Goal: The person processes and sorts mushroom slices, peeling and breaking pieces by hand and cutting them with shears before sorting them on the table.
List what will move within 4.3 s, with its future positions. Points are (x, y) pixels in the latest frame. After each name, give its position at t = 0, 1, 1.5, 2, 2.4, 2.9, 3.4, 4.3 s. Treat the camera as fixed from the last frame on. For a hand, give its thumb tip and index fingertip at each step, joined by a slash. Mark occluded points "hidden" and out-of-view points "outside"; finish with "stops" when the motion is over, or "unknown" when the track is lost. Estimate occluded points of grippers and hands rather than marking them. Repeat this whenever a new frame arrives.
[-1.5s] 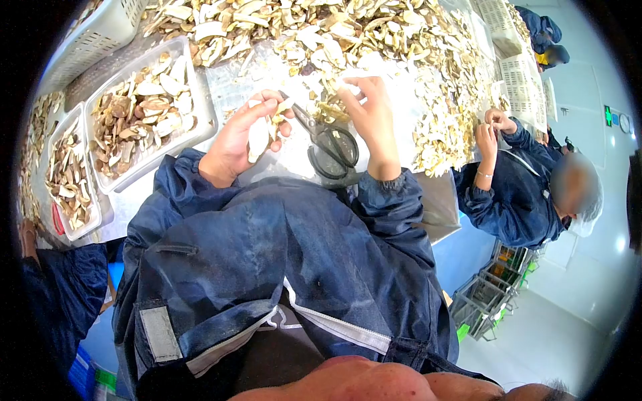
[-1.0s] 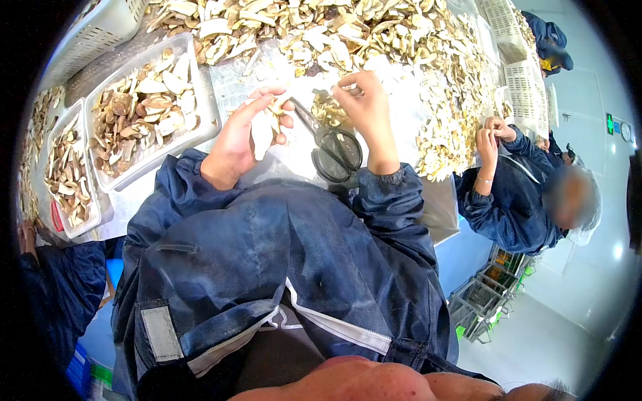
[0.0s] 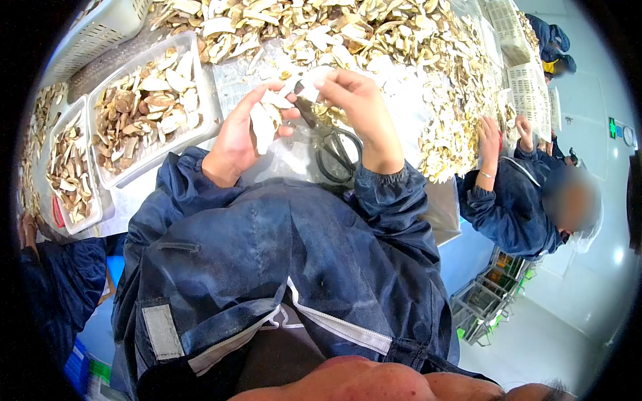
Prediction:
handful of pale mushroom slices: (267, 118) (261, 112) (262, 113) (259, 113) (264, 113) (260, 125) (163, 92) hidden
left hand: (260, 88)/(282, 86) (241, 80)/(274, 81) (245, 83)/(277, 81) (246, 84)/(270, 81) (247, 85)/(275, 81) (253, 89)/(267, 81) (164, 90)/(154, 65) (118, 171)/(131, 162)
right hand: (319, 82)/(315, 89) (305, 60)/(308, 49) (321, 73)/(321, 74) (313, 80)/(316, 74) (293, 93)/(289, 87) (366, 114)/(366, 110) (381, 125)/(384, 122) (391, 134)/(393, 131)

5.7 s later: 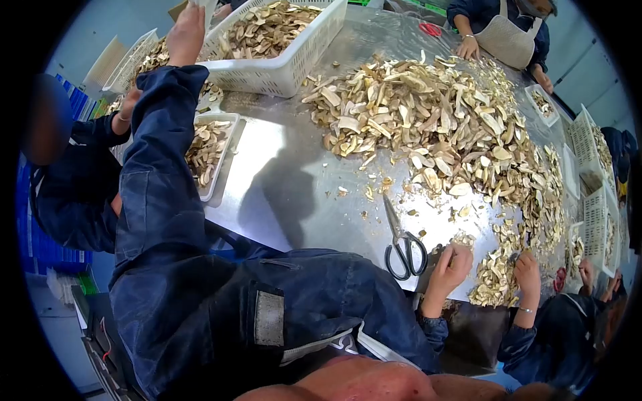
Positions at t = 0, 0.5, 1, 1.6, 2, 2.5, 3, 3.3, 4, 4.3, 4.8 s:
black-handled shears: (400, 238) (400, 238) (400, 238) (400, 238) (400, 238) (399, 238) (406, 239) (417, 248) (409, 247) (405, 236) (400, 234)
large white plastic tray: (204, 12) (227, 66) (269, 168) (278, 165) stops
small bunch of white mushroom slices: hidden hidden hidden hidden hidden (378, 199) (381, 200) (385, 205) (386, 216) (385, 217) (375, 218)
left hand: (202, 9)/(195, 12) (171, 96)/(179, 87) (220, 191)/(227, 197) (278, 216)/(284, 210) (384, 205)/(390, 201) (381, 192)/(386, 194) (382, 202)/(386, 205) (388, 208)/(389, 215) (389, 216)/(388, 226) (387, 215)/(393, 223) (384, 209)/(388, 214)
right hand: (451, 248)/(452, 246) (452, 249)/(453, 247) (450, 250)/(453, 247) (430, 185)/(437, 177) (429, 204)/(434, 195) (402, 237)/(411, 230) (412, 255)/(424, 234) (400, 256)/(420, 242) (399, 256)/(411, 242) (404, 247)/(414, 231) (427, 197)/(435, 197)

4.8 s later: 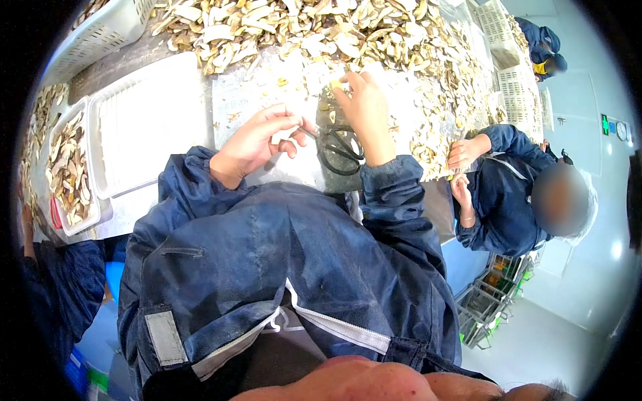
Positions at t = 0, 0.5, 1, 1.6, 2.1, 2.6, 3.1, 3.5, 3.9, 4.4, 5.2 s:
black-handled shears: (327, 139) (327, 139) (325, 140) (332, 145) (315, 141) (312, 135) (318, 136) stops
small bunch of white mushroom slices: (287, 131) (285, 131) (283, 126) (279, 107) (272, 120) (263, 121) (267, 125) (274, 117) (274, 122) (280, 134) (276, 127)
left hand: (295, 116)/(302, 121) (298, 117)/(304, 113) (297, 125)/(295, 119) (279, 102)/(280, 104) (281, 106)/(279, 109) (269, 100)/(277, 96) (271, 100)/(281, 98) (272, 96)/(287, 99) (276, 100)/(283, 103) (293, 112)/(300, 118) (282, 106)/(294, 106)
right hand: (339, 87)/(348, 84) (323, 113)/(321, 102) (345, 150)/(345, 130) (316, 159)/(327, 133) (303, 155)/(315, 135) (321, 142)/(331, 127) (320, 92)/(333, 97) (319, 73)/(331, 71) (324, 88)/(323, 88) (300, 113)/(295, 109) (323, 75)/(331, 75)

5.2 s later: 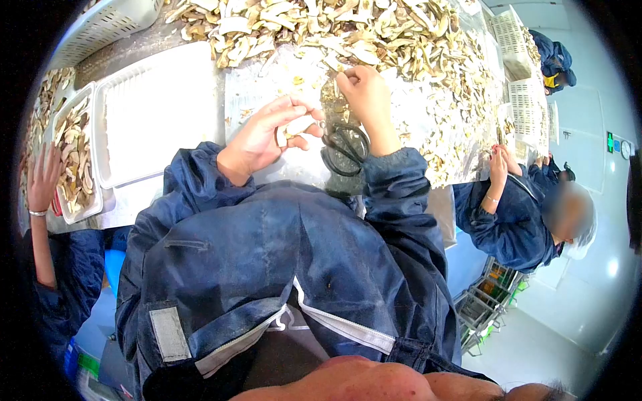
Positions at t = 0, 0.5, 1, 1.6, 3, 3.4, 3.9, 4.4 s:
pale mushroom slice: hidden hidden hidden hidden hidden (395, 112) (337, 115) hidden
left hand: (299, 107)/(311, 107) (298, 105)/(307, 99) (295, 103)/(301, 101) (289, 99)/(300, 102) (307, 114)/(314, 120) (306, 113)/(317, 112) (306, 110)/(321, 113) (304, 110)/(315, 110)
right hand: (340, 77)/(348, 78) (337, 92)/(333, 99) (337, 71)/(343, 73) (334, 106)/(338, 94) (384, 100)/(387, 93) (392, 109)/(395, 107) (336, 129)/(343, 120) (347, 123)/(348, 121)

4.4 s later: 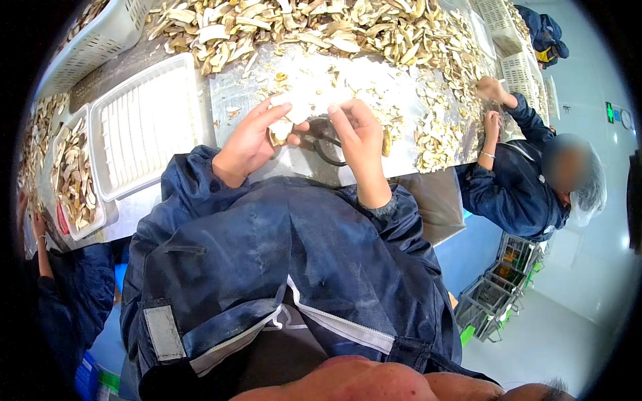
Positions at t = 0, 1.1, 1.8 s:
left hand: (286, 103)/(297, 102) (297, 114)/(304, 110) (297, 113)/(299, 116)
right hand: (330, 111)/(332, 109) (345, 103)/(343, 102) (362, 89)/(370, 85)

